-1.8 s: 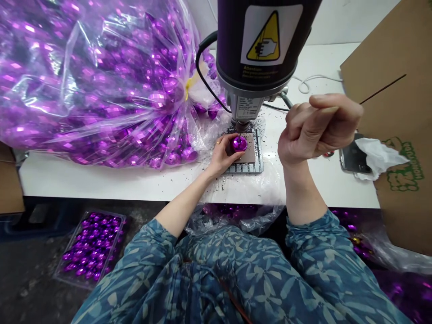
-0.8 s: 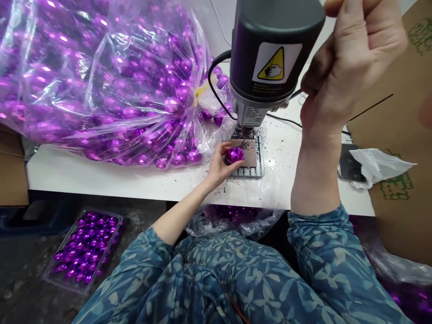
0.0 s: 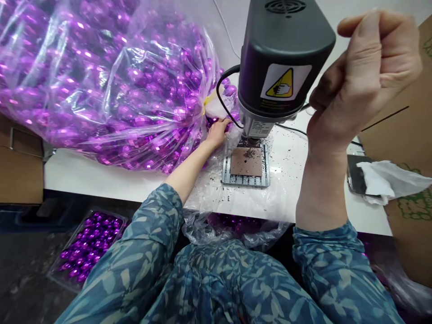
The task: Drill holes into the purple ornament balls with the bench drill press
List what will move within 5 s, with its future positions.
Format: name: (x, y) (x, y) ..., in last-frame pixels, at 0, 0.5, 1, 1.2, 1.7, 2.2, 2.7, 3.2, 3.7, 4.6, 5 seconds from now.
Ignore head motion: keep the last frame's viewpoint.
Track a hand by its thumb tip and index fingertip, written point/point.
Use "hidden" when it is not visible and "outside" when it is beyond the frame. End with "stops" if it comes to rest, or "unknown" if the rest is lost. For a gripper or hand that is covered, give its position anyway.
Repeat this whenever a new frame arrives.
drill press feed lever: (306, 107) (304, 109) (303, 111) (302, 110) (303, 111) (302, 116) (297, 125) (295, 128) (302, 114) stops
purple ornament ball: (223, 125) (232, 151) (232, 157) (234, 157) (246, 157) (248, 159) (248, 158) (248, 157) (242, 165) hidden hidden
purple ornament ball: (211, 121) (211, 121) (211, 121) (211, 121) (211, 121) (211, 121) (211, 121) (211, 121) (211, 121) (227, 148) (233, 160)
left hand: (228, 134)/(233, 123) (228, 147)/(231, 146) (229, 150)/(235, 153) (239, 158)/(231, 151) (250, 164)/(243, 151) (250, 166)/(246, 150) (250, 166)/(246, 150) (251, 166)/(245, 150) (249, 173)/(241, 159) unknown
right hand: (364, 16)/(341, 37) (373, 11)/(337, 40) outside/(337, 39) (365, 16)/(344, 41) (368, 19)/(349, 42) (365, 26)/(332, 54) (341, 115)/(322, 110) (323, 144)/(309, 138) (362, 18)/(331, 49) (365, 26)/(336, 46) (360, 30)/(334, 51)

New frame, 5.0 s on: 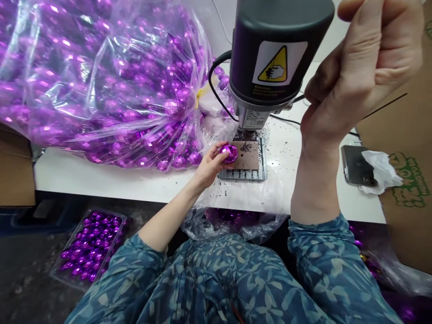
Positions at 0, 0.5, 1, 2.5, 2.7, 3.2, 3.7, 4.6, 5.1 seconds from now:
drill press feed lever: (299, 98) (299, 101) (298, 103) (297, 105) (297, 102) (299, 100) (298, 100) (297, 104) (295, 107)
purple ornament ball: (229, 154) (240, 147) (244, 152) (243, 153) (237, 169) hidden hidden hidden hidden
purple ornament ball: hidden hidden hidden hidden hidden hidden (219, 128) (242, 149) (244, 151)
left hand: (224, 147)/(229, 141) (239, 147)/(237, 138) (246, 159)/(243, 144) (246, 159)/(239, 146) (246, 176)/(240, 163) (224, 124)/(226, 118) (216, 121)/(220, 115) (244, 153)/(240, 142) (247, 158)/(244, 143)
right hand: outside/(334, 24) outside/(339, 18) (372, 5)/(334, 31) (374, 50)/(331, 54) (371, 1)/(329, 29) (369, 16)/(334, 31) (369, 20)/(334, 31) (367, 27)/(336, 38) (356, 58)/(328, 56)

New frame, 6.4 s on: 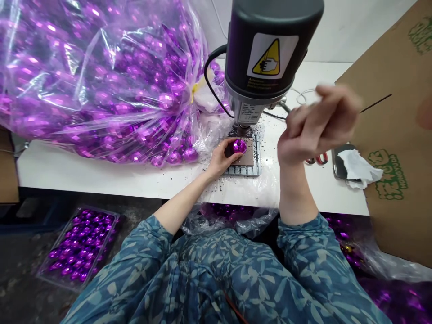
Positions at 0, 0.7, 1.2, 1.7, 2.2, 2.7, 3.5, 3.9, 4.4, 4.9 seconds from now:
drill press feed lever: (286, 108) (293, 88) (294, 84) (295, 88) (293, 90) (292, 92) (287, 101) (285, 106) (283, 112) (290, 98)
purple ornament ball: hidden hidden hidden (217, 136) (221, 151) (234, 144) (239, 147) (239, 147) (239, 147) (233, 162)
left hand: (242, 153)/(238, 140) (214, 156)/(219, 154) (224, 118)/(226, 113) (202, 125)/(218, 127) (218, 144)/(225, 146) (236, 148)/(229, 139) (241, 155)/(237, 140) (241, 155)/(236, 140) (241, 155)/(236, 140) (241, 173)/(236, 160)
right hand: (327, 99)/(313, 89) outside/(326, 5) outside/(322, 2) outside/(324, 7) unknown

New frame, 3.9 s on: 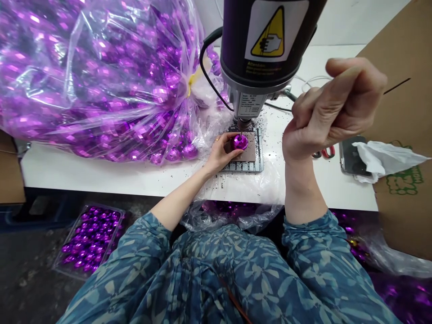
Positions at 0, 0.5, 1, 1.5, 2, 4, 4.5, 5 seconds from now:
drill press feed lever: (290, 95) (288, 102) (295, 85) (294, 81) (296, 80) (295, 87) (291, 94) (289, 100)
purple ornament ball: (240, 142) (240, 142) (234, 159) hidden hidden hidden hidden hidden
left hand: (242, 151)/(237, 135) (242, 150)/(237, 135) (243, 169)/(237, 156) (219, 115)/(222, 110) unknown
right hand: (345, 78)/(320, 71) (315, 119)/(302, 110) outside outside outside outside (353, 67)/(319, 59) (328, 106)/(307, 96)

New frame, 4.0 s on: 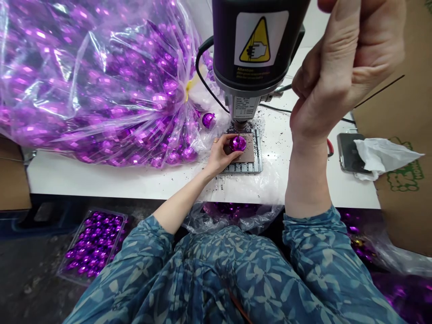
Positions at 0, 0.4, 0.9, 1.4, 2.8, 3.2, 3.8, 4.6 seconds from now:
drill press feed lever: (286, 88) (282, 95) (281, 100) (283, 97) (286, 84) (287, 85) (289, 86) (283, 96)
purple ornament ball: (209, 120) (209, 120) (209, 120) (209, 120) (208, 131) (227, 146) (237, 145) (239, 143)
left hand: (241, 153)/(236, 137) (242, 153)/(237, 137) (243, 152)/(237, 137) (244, 152)/(235, 138) (211, 132)/(205, 122) (230, 147)/(223, 139) (239, 151)/(235, 136) (244, 151)/(236, 137)
right hand: outside (336, 67)/(306, 61) (318, 105)/(298, 96) (329, 80)/(314, 72) outside unknown

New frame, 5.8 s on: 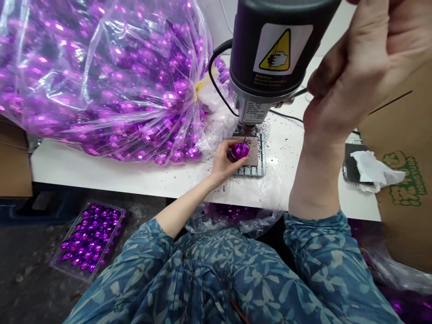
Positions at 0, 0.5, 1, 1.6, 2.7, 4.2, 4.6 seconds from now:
drill press feed lever: (301, 92) (302, 89) (303, 88) (303, 87) (306, 94) (298, 105) (295, 109)
purple ornament ball: hidden hidden hidden (212, 124) hidden (243, 147) (244, 147)
left hand: (249, 160)/(241, 149) (219, 127)/(223, 127) (204, 121)/(206, 107) (216, 133)/(213, 114) unknown
right hand: outside/(343, 3) outside outside outside outside/(330, 7) (347, 94)/(318, 88) (319, 128)/(311, 111)

